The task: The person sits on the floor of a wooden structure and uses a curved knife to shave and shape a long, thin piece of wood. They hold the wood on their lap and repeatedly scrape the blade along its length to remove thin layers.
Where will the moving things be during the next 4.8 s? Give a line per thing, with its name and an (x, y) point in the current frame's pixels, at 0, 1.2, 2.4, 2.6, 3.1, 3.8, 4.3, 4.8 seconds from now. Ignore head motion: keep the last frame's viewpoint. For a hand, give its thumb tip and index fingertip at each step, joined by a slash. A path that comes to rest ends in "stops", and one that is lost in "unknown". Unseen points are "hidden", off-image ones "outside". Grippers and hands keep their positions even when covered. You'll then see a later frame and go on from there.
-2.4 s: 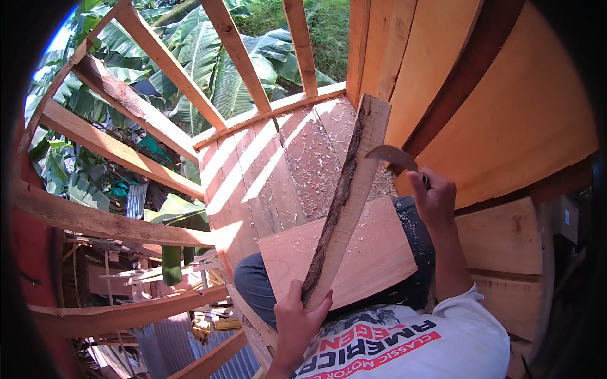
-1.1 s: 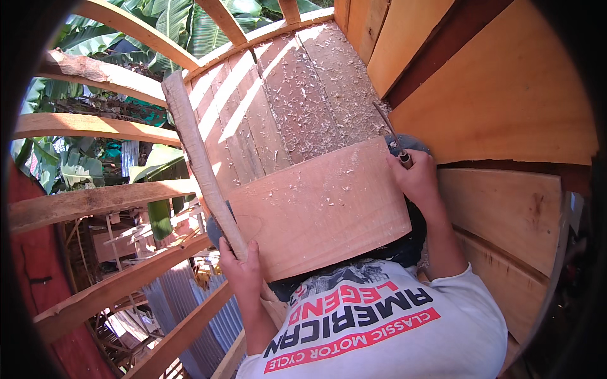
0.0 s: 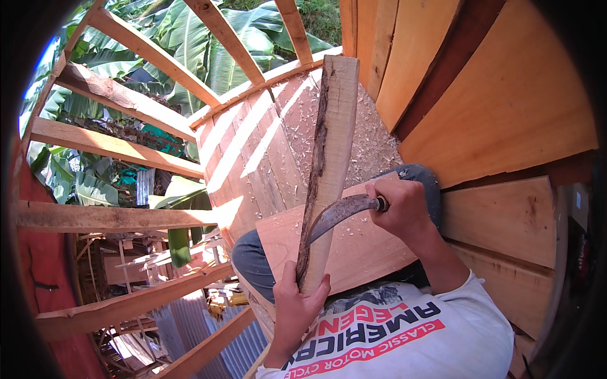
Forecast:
long wooden stick with bark edge: (328, 175) (333, 223) (342, 236) (341, 235) (340, 233) (340, 238) (338, 227) (337, 229)
curved knife: (347, 207) (392, 166) (357, 240) (353, 243) (352, 242) (363, 222) (351, 234) (348, 235)
left hand: (327, 276)/(307, 272) (332, 296)/(313, 293) (334, 300)/(315, 302) (334, 299)/(315, 302) (334, 300)/(316, 304) (334, 299)/(316, 302) stops
right hand: (369, 190)/(380, 199) (395, 186)/(412, 194) (368, 250)/(390, 248) (367, 252)/(389, 252) (372, 236)/(395, 239) (376, 232)/(397, 234) (365, 246)/(389, 244) (361, 244)/(387, 243)

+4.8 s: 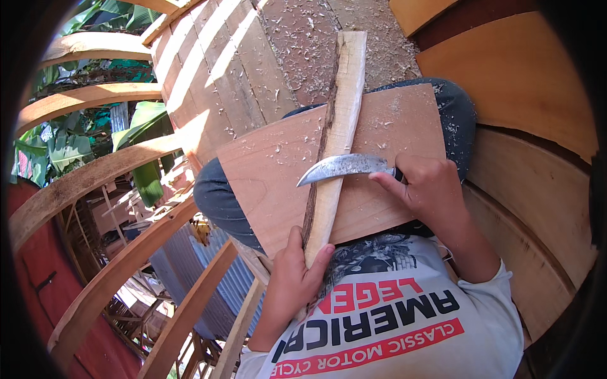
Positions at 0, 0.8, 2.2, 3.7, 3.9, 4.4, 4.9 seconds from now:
long wooden stick with bark edge: (335, 152) (336, 161) (334, 161) (308, 154) (307, 144) (316, 140) (322, 133)
curved knife: (352, 164) (347, 181) (390, 91) (360, 124) (332, 193) (327, 186) (329, 165)
left hand: (329, 247)/(309, 251) (328, 249)/(309, 253) (326, 250)/(310, 251) (320, 267)/(292, 260) (323, 266)/(294, 258) (326, 261)/(298, 250) (315, 272)/(305, 233)
right hand: (372, 181)/(406, 180) (375, 175)/(407, 175) (401, 124)/(428, 139) (383, 163)/(410, 159) (373, 165)/(403, 162) (365, 163)/(386, 153) (372, 118)/(390, 124)

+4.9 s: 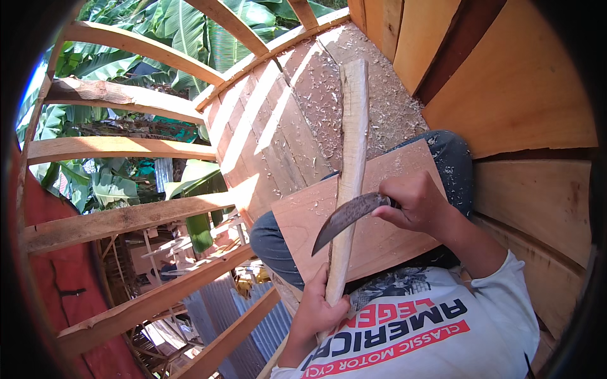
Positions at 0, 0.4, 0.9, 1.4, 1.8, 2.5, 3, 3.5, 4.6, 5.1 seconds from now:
long wooden stick with bark edge: (349, 189) (341, 188) (346, 193) (336, 189) (350, 189) (343, 199) (339, 198) (333, 197) (340, 195) (348, 195)
curved knife: (352, 210) (385, 98) (362, 151) (366, 139) (355, 212) (351, 187) (349, 177) (352, 174) (352, 125) (370, 115)
left hand: (345, 297)/(338, 267) (337, 306)/(334, 281) (339, 308)/(335, 280) (336, 299)/(323, 274) (343, 301)/(334, 270) (340, 303)/(337, 262) (338, 299)/(335, 263) (332, 294)/(317, 274) (337, 300)/(327, 270) (339, 304)/(330, 271)
right hand: (377, 175)/(395, 177) (378, 161)/(398, 159) (385, 162)/(398, 160) (372, 166)/(388, 160) (375, 171)/(386, 164) (375, 162)/(389, 153) (372, 158)/(383, 153) (375, 167)/(387, 158) (370, 165)/(382, 159) (379, 147)/(389, 148)

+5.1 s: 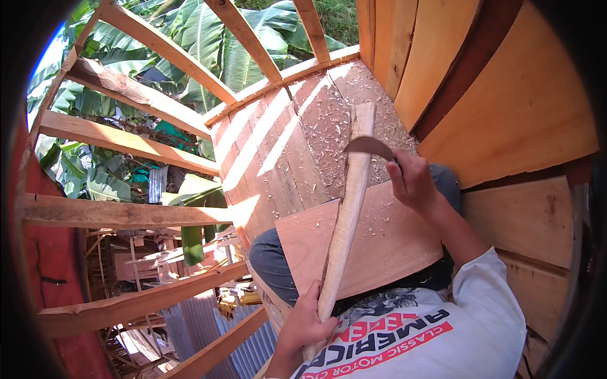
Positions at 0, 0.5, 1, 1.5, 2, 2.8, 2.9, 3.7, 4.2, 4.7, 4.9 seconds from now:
long wooden stick with bark edge: (347, 218) (350, 217) (361, 217) (357, 201) (377, 206) (294, 211) (288, 208) (316, 232) (353, 230) (355, 199) (363, 194)
curved knife: (375, 147) (379, 127) (389, 180) (393, 217) (388, 222) (388, 190) (393, 196) (456, 156) (471, 125) (385, 223) (380, 220)
left hand: (333, 318)/(326, 287) (331, 313)/(325, 282) (351, 302)/(366, 277) (375, 264)/(375, 247) (377, 276)/(383, 258) (341, 270)/(339, 243) (340, 263)/(336, 236) (378, 245)/(365, 220) (300, 260)/(285, 244) (352, 273)/(344, 265) (361, 275)/(353, 261)
right hand: (380, 175)/(388, 176) (377, 155)/(385, 161) (395, 194)/(400, 199) (394, 227)/(404, 229) (386, 230)/(410, 215) (390, 203)/(406, 217) (393, 208)/(405, 223) (433, 203)/(446, 201) (445, 168)/(463, 172) (395, 231)/(406, 231) (388, 230)/(408, 222)

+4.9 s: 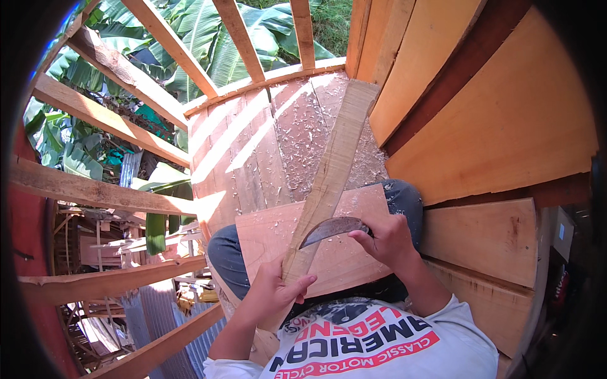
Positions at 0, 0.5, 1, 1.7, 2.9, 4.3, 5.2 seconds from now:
long wooden stick with bark edge: (322, 199) (309, 198) (260, 223) (298, 221) (321, 216) (313, 222) (316, 251)
curved knife: (337, 226) (330, 221) (378, 156) (359, 169) (354, 166) (370, 149) (385, 155)
left hand: (313, 277)/(307, 264) (306, 288)/(298, 272) (287, 297)/(279, 287) (305, 299)/(298, 284) (312, 303)/(304, 284) (291, 308)/(287, 295) (305, 309)/(305, 280)
right hand: (344, 237)/(366, 232) (339, 226)/(370, 216) (381, 167)/(396, 182) (363, 184)/(381, 192) (356, 192)/(376, 194) (370, 167)/(380, 174) (379, 165)/(382, 171)

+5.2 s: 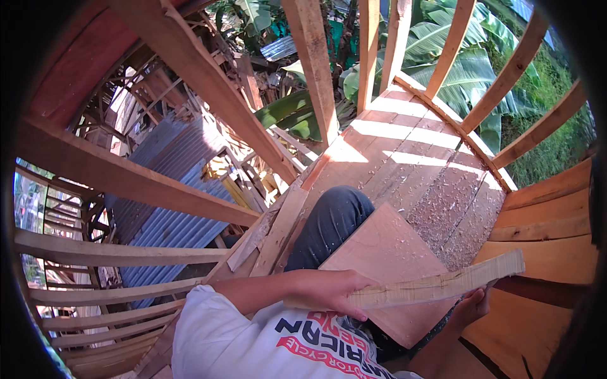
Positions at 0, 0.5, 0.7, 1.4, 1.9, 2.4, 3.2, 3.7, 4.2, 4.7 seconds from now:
long wooden stick with bark edge: (417, 292) (411, 289) (412, 290) (410, 267) (412, 270) (411, 278) (417, 273) (412, 274) (405, 279) (397, 280)
curved knife: (489, 284) (482, 286) (489, 286) (484, 263) (483, 267) (478, 279) (435, 286) (444, 284) (482, 310) (485, 319)
left hand: (366, 317)/(380, 296) (369, 313)/(387, 295) (367, 314)/(387, 293) (348, 307)/(360, 290) (342, 311)/(354, 295) (339, 318)/(353, 299) (344, 318)/(355, 297) (342, 318)/(356, 298) (330, 315)/(340, 298) (323, 311)/(335, 291)
right hand: (484, 286)/(474, 288) (481, 285)/(474, 291) (489, 282)/(479, 289) (462, 274)/(465, 287) (460, 279)/(462, 287) (467, 283)/(465, 292) (451, 289)/(458, 295) (456, 294)/(457, 300) (458, 321)/(451, 319) (465, 332)/(456, 331)

